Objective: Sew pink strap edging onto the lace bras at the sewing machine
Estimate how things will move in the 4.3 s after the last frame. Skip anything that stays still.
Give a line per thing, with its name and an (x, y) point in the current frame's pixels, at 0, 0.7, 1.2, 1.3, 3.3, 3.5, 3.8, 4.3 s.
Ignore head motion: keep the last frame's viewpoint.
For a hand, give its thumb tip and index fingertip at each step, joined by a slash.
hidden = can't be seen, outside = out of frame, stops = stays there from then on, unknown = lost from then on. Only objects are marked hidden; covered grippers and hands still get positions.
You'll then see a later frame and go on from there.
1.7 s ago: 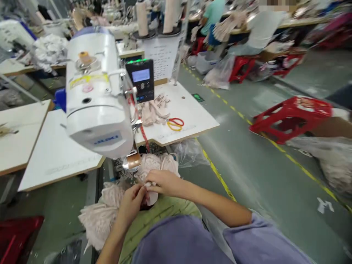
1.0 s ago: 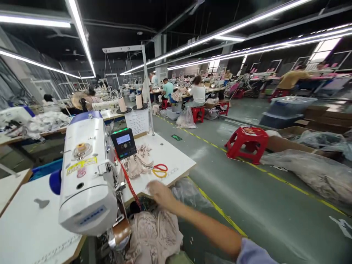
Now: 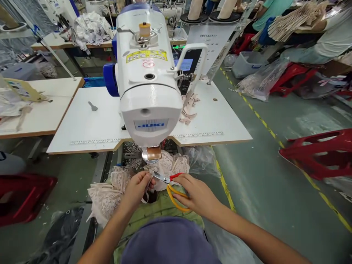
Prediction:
red and yellow scissors: (173, 187) (171, 190) (168, 187) (170, 186) (199, 116) stops
pale pink lace bra: (159, 180) (152, 179) (148, 178) (148, 177) (154, 155) (153, 155) (154, 154) (158, 151)
left hand: (153, 174)/(153, 181) (148, 173)/(148, 180) (147, 172)/(148, 180) (147, 171)/(147, 179) (152, 170)/(151, 153) (153, 170)/(151, 153) (153, 170)/(151, 153) (149, 171)/(148, 154)

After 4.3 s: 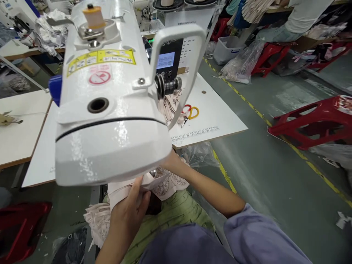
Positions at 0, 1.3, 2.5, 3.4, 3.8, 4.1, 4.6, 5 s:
pale pink lace bra: (151, 186) (150, 180) (183, 169) (171, 170) stops
pale pink lace bra: hidden hidden (122, 207) outside outside (180, 251) (182, 208) (172, 206)
left hand: (148, 193)/(143, 172) (153, 193)/(130, 171) (150, 199)/(151, 186) (125, 232)/(119, 222) (101, 243)/(103, 235) (147, 223)/(148, 214) (173, 194)/(171, 204) (162, 196)/(163, 186)
right hand: (147, 149)/(146, 146) (156, 155)/(155, 152) (218, 164)/(223, 160) outside outside outside (174, 123)/(175, 125) (168, 112)/(173, 116)

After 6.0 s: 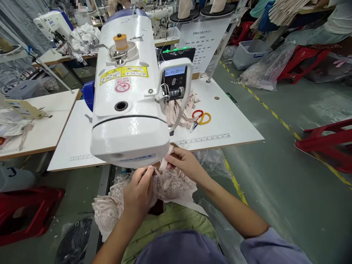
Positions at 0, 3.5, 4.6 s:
pale pink lace bra: (171, 188) (160, 191) (156, 187)
pink strap: (164, 163) hidden (155, 159)
left hand: (150, 176)/(154, 167) (149, 176)/(154, 170) (143, 176)/(144, 167)
right hand: (165, 156)/(165, 158) (153, 150)/(155, 150) (154, 148)/(154, 148)

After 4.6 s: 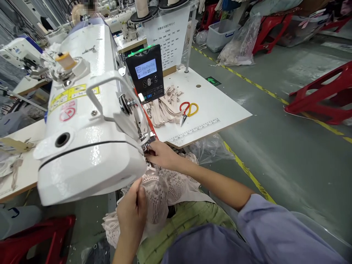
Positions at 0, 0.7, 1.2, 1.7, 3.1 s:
pale pink lace bra: (159, 194) (164, 187) (166, 186) (167, 185) (157, 197)
left hand: (141, 189)/(140, 178) (163, 190)/(155, 175) (162, 188)/(155, 174) (163, 188)/(156, 173) (138, 182)/(136, 188)

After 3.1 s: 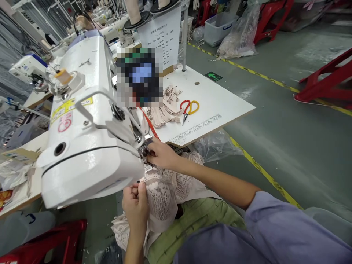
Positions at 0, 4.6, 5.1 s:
pale pink lace bra: (161, 198) hidden (176, 222)
pink strap: (149, 166) hidden (166, 206)

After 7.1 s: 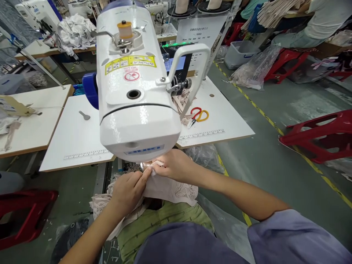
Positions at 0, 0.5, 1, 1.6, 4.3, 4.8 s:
pale pink lace bra: (164, 188) (159, 188) (164, 184) (169, 178) (157, 218) (176, 230)
pink strap: (154, 166) (153, 167) (156, 163) hidden (139, 186) (152, 189)
left hand: (140, 179)/(151, 169) (136, 177)/(151, 167) (147, 177)/(153, 165) (146, 173)/(150, 163) (145, 189)/(147, 190) (152, 190)/(155, 197)
right hand: (156, 165)/(164, 169) (159, 166)/(152, 164) (162, 165)/(154, 157) (159, 157)/(149, 151) (151, 202)/(150, 202) (153, 193)/(151, 190)

